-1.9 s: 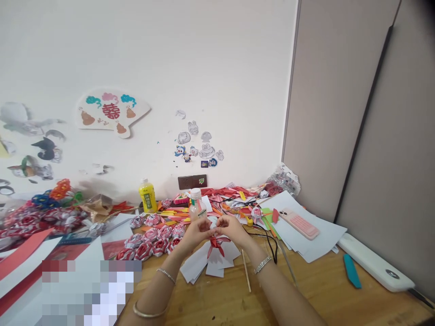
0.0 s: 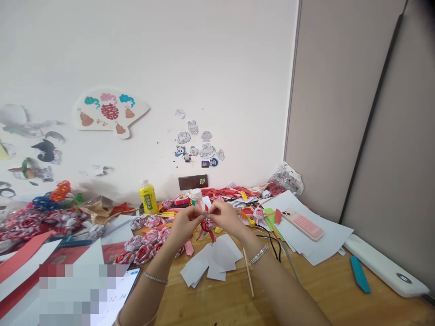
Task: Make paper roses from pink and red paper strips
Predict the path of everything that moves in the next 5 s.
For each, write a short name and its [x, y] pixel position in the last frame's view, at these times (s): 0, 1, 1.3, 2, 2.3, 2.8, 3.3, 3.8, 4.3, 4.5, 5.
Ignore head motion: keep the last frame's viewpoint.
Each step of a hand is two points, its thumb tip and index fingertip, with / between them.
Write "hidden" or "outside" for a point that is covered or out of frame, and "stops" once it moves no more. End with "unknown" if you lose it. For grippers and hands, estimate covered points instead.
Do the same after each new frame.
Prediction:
partly folded pink and red paper rose: [207, 224] [204, 226] [207, 222] [205, 221] [205, 222] [201, 225] [197, 226] [198, 223] [197, 220] [198, 219] [193, 221]
left hand: [207, 215]/[204, 218] [207, 217]/[205, 221] [207, 210]/[208, 212] [204, 215]/[206, 217] [204, 216]/[206, 218] [203, 210]/[201, 214] [203, 210]/[198, 215] [201, 210]/[196, 215] [202, 210]/[198, 214] [200, 207]/[201, 213] [194, 206]/[196, 205]
right hand: [206, 216]/[211, 217] [206, 216]/[210, 219] [209, 212]/[213, 215] [211, 214]/[209, 217] [210, 215]/[207, 218] [207, 217]/[200, 220] [204, 218]/[195, 219] [203, 222]/[194, 226] [199, 226]/[193, 217] [198, 223]/[193, 217] [195, 217]/[187, 210]

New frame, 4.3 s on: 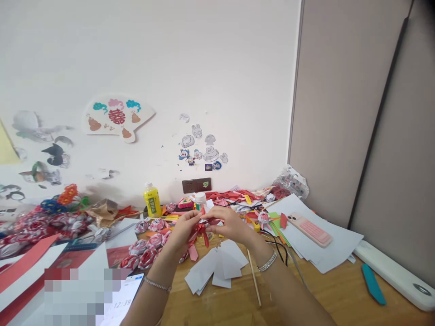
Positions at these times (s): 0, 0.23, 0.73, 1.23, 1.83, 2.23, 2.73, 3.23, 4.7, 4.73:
partly folded pink and red paper rose: [203, 225] [203, 224] [198, 225] [201, 221] [204, 223] [205, 217] [212, 218] [211, 219] [211, 226] [211, 226]
left hand: [207, 214]/[203, 218] [205, 211]/[205, 217] [199, 210]/[201, 208] [196, 208]/[199, 211] [205, 209]/[201, 214] [200, 207]/[199, 210] [214, 214]/[209, 211] [213, 215]/[210, 213] [210, 218]/[209, 219] [211, 219]/[209, 219]
right hand: [204, 230]/[199, 221] [204, 228]/[198, 221] [200, 222]/[192, 214] [200, 227]/[195, 214] [202, 230]/[198, 220] [212, 211]/[211, 203] [212, 211]/[213, 209] [212, 211]/[209, 212] [211, 217]/[213, 217] [211, 219]/[213, 218]

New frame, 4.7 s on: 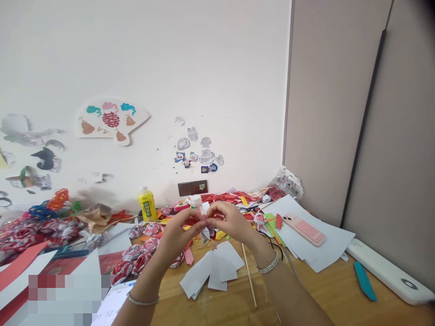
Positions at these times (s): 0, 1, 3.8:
partly folded pink and red paper rose: [206, 228] [208, 235] [212, 275]
left hand: [205, 221]/[204, 222] [209, 226]/[203, 231] [217, 274]/[212, 279]

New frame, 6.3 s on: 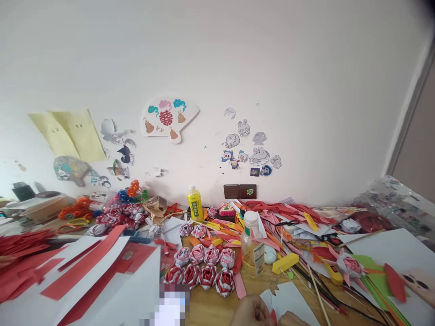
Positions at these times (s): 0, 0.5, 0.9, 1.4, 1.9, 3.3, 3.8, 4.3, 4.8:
partly folded pink and red paper rose: [273, 320] [273, 321] [275, 323] [289, 319] [295, 324] outside outside outside outside
left hand: outside/[266, 319] [281, 325]/[266, 318] [280, 308]/[265, 309] [286, 303]/[273, 302] [293, 311]/[284, 301] [292, 311]/[285, 309] [297, 316]/[285, 320] [298, 325]/outside [290, 325]/outside

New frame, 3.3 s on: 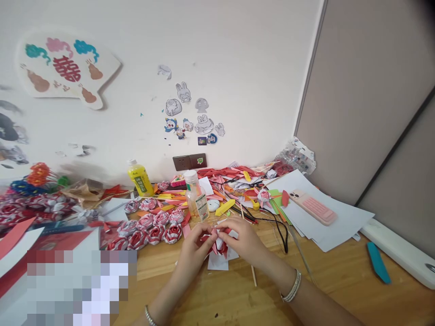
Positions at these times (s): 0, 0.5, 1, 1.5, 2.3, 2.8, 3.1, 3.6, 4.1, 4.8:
partly folded pink and red paper rose: [219, 243] [217, 247] [218, 253] [217, 255] [217, 250] [220, 252] [217, 249] [217, 248] [214, 254] [215, 255]
left hand: [216, 233]/[214, 235] [218, 234]/[212, 241] [221, 241]/[213, 247] [217, 244]/[210, 250] [215, 239]/[215, 244] [218, 243]/[217, 246] [214, 241]/[215, 245] [217, 234]/[217, 236] [217, 237]/[210, 244] [216, 236]/[213, 244]
right hand: [219, 233]/[215, 233] [217, 238]/[222, 238] [221, 243]/[222, 244] [218, 245]/[224, 252] [219, 240]/[217, 243] [220, 239]/[218, 243] [219, 238]/[216, 242] [220, 237]/[217, 243] [218, 248]/[215, 255] [216, 244]/[219, 256]

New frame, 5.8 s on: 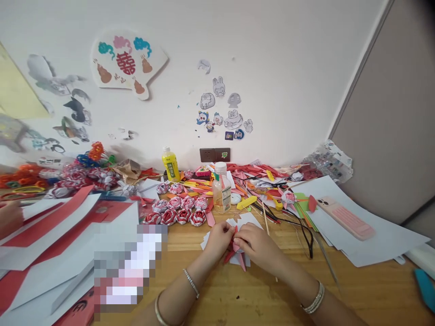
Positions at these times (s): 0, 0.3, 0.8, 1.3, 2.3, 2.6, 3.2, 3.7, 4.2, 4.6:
partly folded pink and red paper rose: [236, 246] [234, 246] [233, 242] [232, 233] [234, 234] [236, 227] [235, 230] [239, 225] [234, 228] [235, 227]
left hand: [237, 226]/[235, 223] [236, 225]/[234, 223] [235, 224]/[234, 224] [228, 215]/[228, 222] [236, 219]/[234, 222] [235, 216]/[231, 216] [236, 217]/[231, 217] [234, 216]/[230, 216] [235, 216]/[235, 218] [233, 214]/[231, 216]
right hand: [235, 238]/[237, 250] [236, 242]/[236, 249] [233, 243]/[232, 243] [237, 235]/[234, 225] [240, 234]/[231, 229] [238, 230]/[233, 216] [239, 233]/[231, 228] [237, 230]/[237, 210] [237, 237]/[230, 221] [237, 237]/[232, 221]

